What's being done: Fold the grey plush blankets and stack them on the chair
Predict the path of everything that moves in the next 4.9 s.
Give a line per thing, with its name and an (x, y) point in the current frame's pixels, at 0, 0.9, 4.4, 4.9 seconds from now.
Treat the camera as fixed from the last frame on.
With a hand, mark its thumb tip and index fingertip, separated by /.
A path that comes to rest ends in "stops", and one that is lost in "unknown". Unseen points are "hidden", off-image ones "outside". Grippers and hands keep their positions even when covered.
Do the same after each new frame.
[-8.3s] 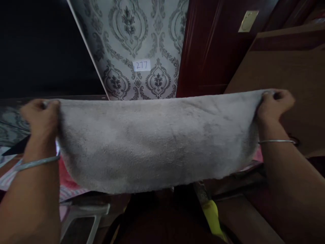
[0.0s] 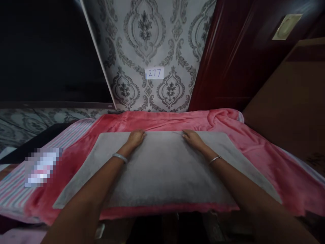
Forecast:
grey plush blanket: (165, 166) (168, 164) (148, 157) (149, 155)
left hand: (144, 135)/(145, 134) (151, 128)/(150, 131) unknown
right hand: (183, 135)/(180, 131) (181, 129)/(180, 131) (260, 160)/(256, 159) (248, 162)/(250, 164)

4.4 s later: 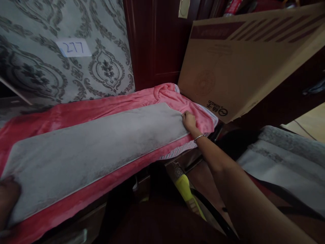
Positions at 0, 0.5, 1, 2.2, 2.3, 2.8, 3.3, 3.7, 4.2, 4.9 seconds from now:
grey plush blanket: (102, 148) (103, 146) (106, 146) (125, 147) (124, 148) (125, 148) (124, 149) (122, 147) (123, 146) (117, 149)
right hand: (183, 117)/(182, 117) (179, 121)/(181, 122) (167, 121)/(168, 114) (151, 125)/(150, 119) (151, 126)/(150, 119) (154, 116)/(153, 112) (158, 112)/(160, 109) (138, 122)/(135, 117) (119, 125)/(116, 121) (91, 161)/(81, 157)

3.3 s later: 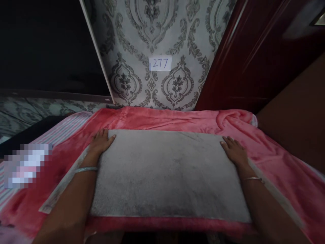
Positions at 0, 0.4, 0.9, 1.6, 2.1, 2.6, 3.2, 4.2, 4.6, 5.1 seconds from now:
grey plush blanket: (167, 171) (167, 170) (169, 171) (165, 175) (164, 173) (166, 173) (159, 170) (149, 165) (163, 173) (172, 169)
left hand: (113, 136)/(106, 129) (136, 145)/(137, 141) (157, 201)/(167, 184) (126, 200)/(131, 181) (129, 201)/(133, 182) (111, 204)/(114, 186) (103, 205)/(108, 189) (93, 205)/(91, 187) (91, 200)/(90, 185) (171, 180)/(172, 162)
right hand: (222, 141)/(222, 137) (193, 146)/(190, 138) (169, 140)/(167, 133) (136, 172)/(129, 161) (152, 136)/(151, 130) (117, 179)/(109, 170) (123, 144)/(122, 136) (107, 141)/(105, 135) (144, 158)/(140, 147) (191, 193)/(183, 177)

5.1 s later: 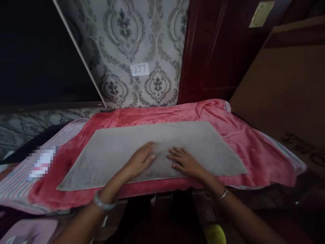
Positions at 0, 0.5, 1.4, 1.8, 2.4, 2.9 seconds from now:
grey plush blanket: (155, 150) (158, 151) (155, 148) (157, 150) (169, 142) (156, 145)
left hand: (151, 156)/(154, 145) (179, 136)/(181, 129) (195, 141)/(200, 135) (190, 124)/(192, 120) (213, 132)/(216, 127) (209, 122)/(204, 117)
right hand: (170, 166)/(165, 157) (170, 167)/(165, 156) (193, 152)/(197, 141) (192, 153)/(196, 142) (208, 153)/(206, 149) (207, 156)/(207, 146)

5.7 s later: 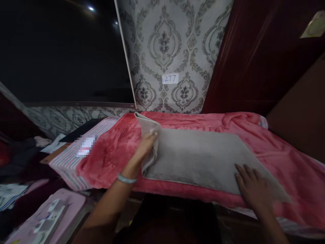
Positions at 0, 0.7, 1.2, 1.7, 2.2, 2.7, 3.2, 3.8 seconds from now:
grey plush blanket: (196, 157) (199, 156) (198, 155) (200, 155) (201, 153) (201, 155) stops
left hand: (158, 135)/(160, 138) (182, 170)/(190, 161) (177, 171)/(185, 164) (188, 175)/(197, 168) (193, 174)/(202, 167) (196, 178)/(204, 171) (191, 169)/(196, 163) (187, 174)/(190, 162)
right hand: (237, 175)/(235, 165) (235, 167)/(233, 159) (181, 141)/(180, 133) (193, 143)/(189, 132) (195, 142)/(192, 132) (196, 143)/(193, 134) (197, 140)/(195, 134) (181, 144)/(179, 137)

